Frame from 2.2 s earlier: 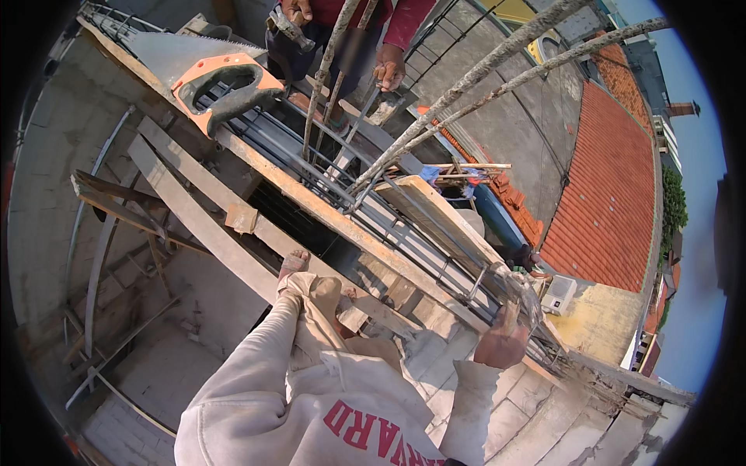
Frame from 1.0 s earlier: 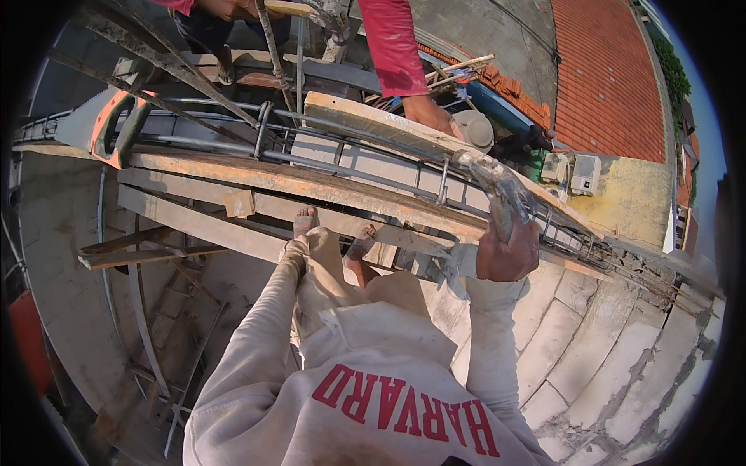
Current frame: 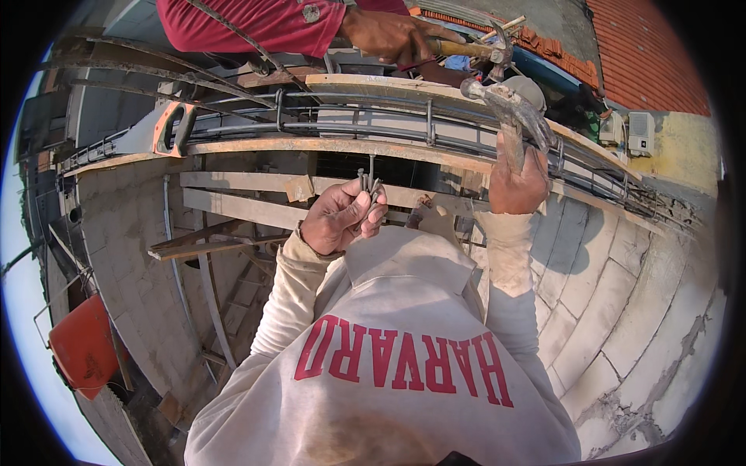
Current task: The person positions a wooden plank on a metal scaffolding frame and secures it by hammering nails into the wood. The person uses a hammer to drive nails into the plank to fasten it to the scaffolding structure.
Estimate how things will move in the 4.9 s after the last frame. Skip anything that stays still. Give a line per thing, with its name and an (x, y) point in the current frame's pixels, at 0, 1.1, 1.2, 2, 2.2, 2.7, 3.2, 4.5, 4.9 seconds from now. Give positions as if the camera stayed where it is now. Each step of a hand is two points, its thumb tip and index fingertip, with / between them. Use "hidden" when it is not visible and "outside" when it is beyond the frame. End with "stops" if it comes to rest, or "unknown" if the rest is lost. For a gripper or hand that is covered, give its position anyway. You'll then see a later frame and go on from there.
claw hammer with wooden handle: (512, 130) (506, 125) (505, 130) (504, 139) (523, 152) (525, 219) (504, 200) (542, 248) (547, 263)
bunch of steel nails: (371, 186) (451, 177) (452, 178) (454, 181) (450, 183) (441, 201) (474, 186) (503, 264) (506, 281)
left hand: (364, 196)/(383, 201) (449, 140)/(469, 173) (450, 140)/(470, 175) (467, 162)/(470, 183) (450, 167)/(455, 192) (439, 170)/(462, 192) (474, 186)/(483, 197) (508, 202)/(498, 221) (548, 457)/(559, 425)
right hand: (504, 144)/(513, 135) (478, 160)/(471, 168) (480, 162)/(473, 169) (482, 173)/(475, 172) (493, 181)/(487, 186) (488, 209)/(484, 233) (470, 216)/(475, 201) (511, 256)/(502, 251) (515, 271)/(506, 268)

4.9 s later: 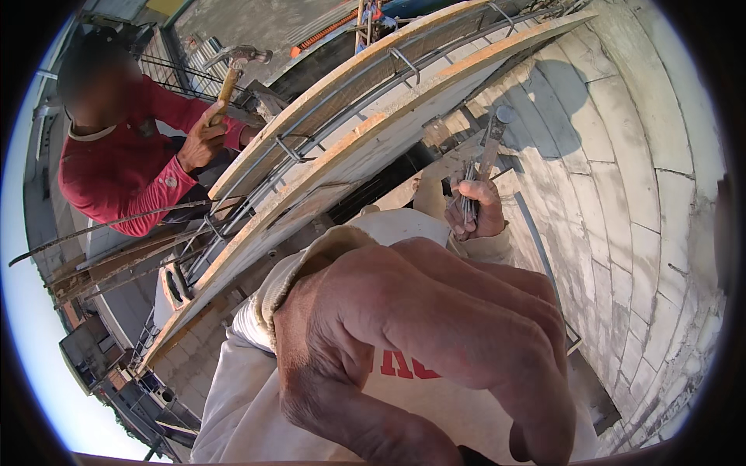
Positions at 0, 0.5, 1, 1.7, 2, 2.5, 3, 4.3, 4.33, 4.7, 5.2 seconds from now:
claw hammer with wooden handle: (491, 148) (513, 192) (560, 303) (583, 247) (601, 201) (579, 192) (570, 187) (560, 185) (560, 186) (557, 186) (552, 179)
bunch of steel nails: (469, 198) (485, 226) (533, 300) (553, 251) (572, 205) (546, 207) (535, 205) (527, 202) (528, 204) (526, 205) (522, 198)
left hand: (454, 417)/(541, 336) (498, 432)/(527, 426) (665, 342)/(616, 415) (517, 221)/(502, 242) (505, 254)/(513, 273) (604, 366)/(578, 388) (661, 306)/(637, 322) (635, 362)/(658, 377) (632, 364)/(657, 380) (637, 371)/(653, 380) (633, 370)/(638, 377)
right hand: (467, 184)/(460, 187) (481, 226)/(474, 226) (536, 296)/(533, 291) (556, 246)/(548, 242) (575, 198)/(564, 193) (550, 198)/(540, 195) (538, 200)/(527, 199) (530, 197)/(519, 195) (531, 198)/(519, 196) (527, 198)/(516, 196) (523, 194)/(510, 194)

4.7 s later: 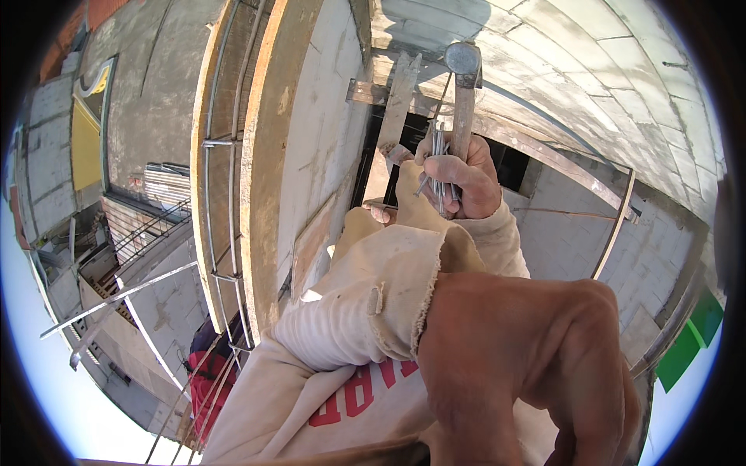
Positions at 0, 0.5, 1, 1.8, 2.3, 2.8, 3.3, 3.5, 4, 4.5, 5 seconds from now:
claw hammer with wooden handle: (463, 111) (448, 109) (449, 115) (452, 116) (469, 129) (456, 116) (438, 118) (442, 122) (444, 147) (435, 138) (443, 138)
bunch of steel nails: (439, 165) (426, 165) (424, 167) (431, 169) (444, 163) (433, 170) (423, 178) (427, 180) (425, 184) (424, 187) (428, 197)
left hand: outside outside/(599, 465) (585, 465)/(599, 454) outside outside outside outside (311, 332)/(284, 318) (495, 404)/(409, 397) (495, 395)/(430, 385) (313, 205)/(313, 258)
right hand: (431, 162)/(423, 162) (419, 165)/(412, 168) (415, 166)/(410, 169) (423, 173)/(418, 172) (426, 173)/(419, 172) (428, 170)/(422, 170) (414, 179)/(411, 176) (414, 179)/(410, 176) (423, 201)/(425, 205) (425, 189)/(422, 191) (422, 191)/(421, 195)

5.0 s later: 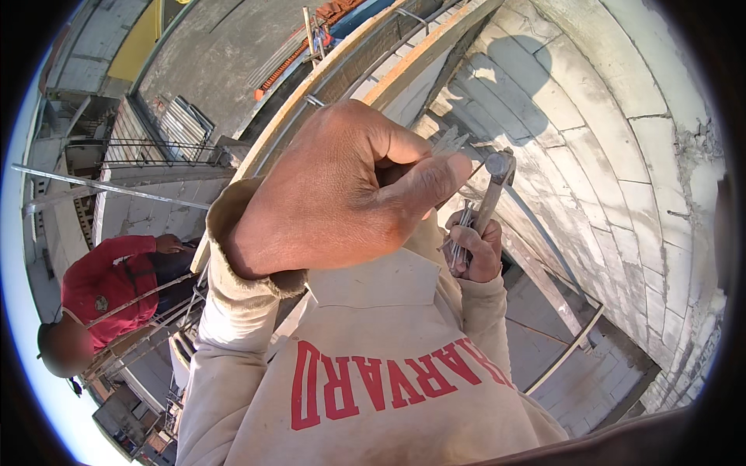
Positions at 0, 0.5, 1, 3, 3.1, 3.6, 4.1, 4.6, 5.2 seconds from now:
claw hammer with wooden handle: (491, 198) (417, 165) (448, 169) (456, 164) (453, 165) (416, 175) (404, 175) (420, 161) (461, 102)
bunch of steel nails: (460, 236) (408, 209) (390, 195) (389, 202) (388, 201) (373, 213) (362, 198) (370, 192) (274, 113)
left hand: (458, 180)/(414, 222) (400, 160)/(446, 169) (373, 162)/(419, 160) (375, 170)/(404, 164) (376, 171)/(403, 165) (385, 196)/(391, 198) (387, 191)/(390, 198) (387, 180)/(391, 191) (289, 88)/(295, 104)
right hand: (458, 230)/(455, 233) (406, 201)/(415, 194) (422, 209)/(423, 204) (435, 206)/(429, 206) (433, 207)/(428, 208) (401, 213)/(403, 218) (398, 208)/(409, 227) (405, 196)/(410, 210) (444, 104)/(447, 107)

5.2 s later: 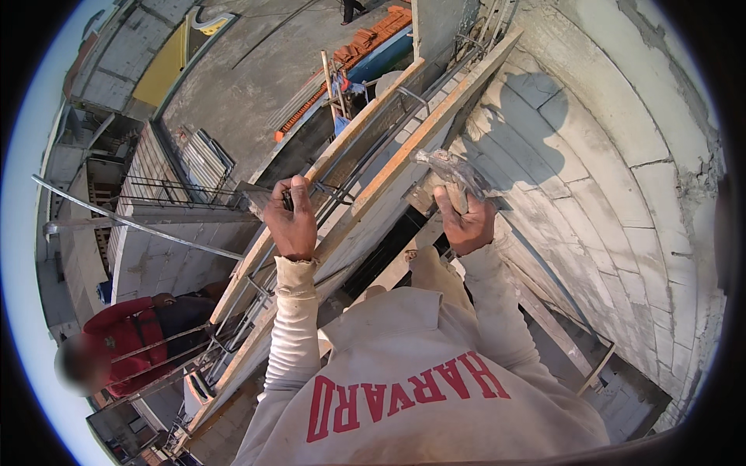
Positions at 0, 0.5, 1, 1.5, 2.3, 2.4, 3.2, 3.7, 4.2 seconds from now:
claw hammer with wooden handle: (456, 189) (424, 134) (427, 121) (424, 118) (494, 112) (488, 110) (495, 114) (487, 118) (489, 117)
bunch of steel nails: (288, 199) (293, 204) (304, 195) (299, 195) (289, 200) (290, 203) (366, 85) (391, 56) (383, 58)
left hand: (300, 177)/(307, 189) (298, 183)/(304, 195) (308, 177)/(313, 187) (305, 176)/(308, 185) (298, 182)/(303, 194) (296, 184)/(302, 197) (379, 67)/(377, 86) (406, 45)/(403, 58) (399, 48)/(397, 61)
right hand: (439, 192)/(444, 193) (411, 140)/(413, 121) (414, 129)/(419, 119) (410, 127)/(415, 120) (479, 108)/(476, 112) (474, 106)/(471, 110) (479, 119)/(476, 121) (470, 120)/(468, 128) (472, 119)/(472, 129)

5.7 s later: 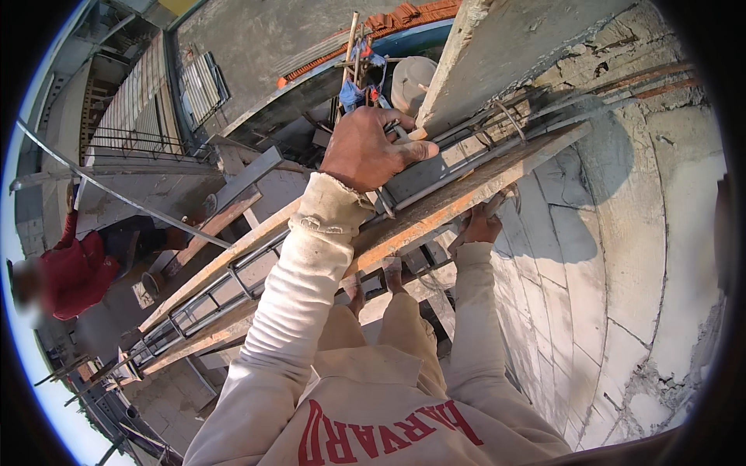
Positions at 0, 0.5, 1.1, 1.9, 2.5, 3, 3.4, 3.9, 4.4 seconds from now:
claw hammer with wooden handle: (494, 204) (547, 261) (315, 46) (300, 94) (346, 141) (395, 168) (439, 140) (421, 143) (390, 138)
left hand: (434, 153)/(402, 133) (423, 147)/(410, 139) (443, 147)/(430, 129) (447, 135)/(436, 108) (439, 127)/(431, 116) (433, 126)/(427, 107) (451, 133)/(443, 112) (443, 137)/(435, 111) (434, 125)/(428, 104)
right hand: (479, 199)/(472, 205) (517, 268)/(518, 260) (349, 44)/(336, 28) (341, 119)/(324, 79) (402, 183)/(387, 122) (438, 195)/(420, 147) (475, 172)/(469, 129) (463, 180)/(475, 156) (433, 176)/(448, 150)

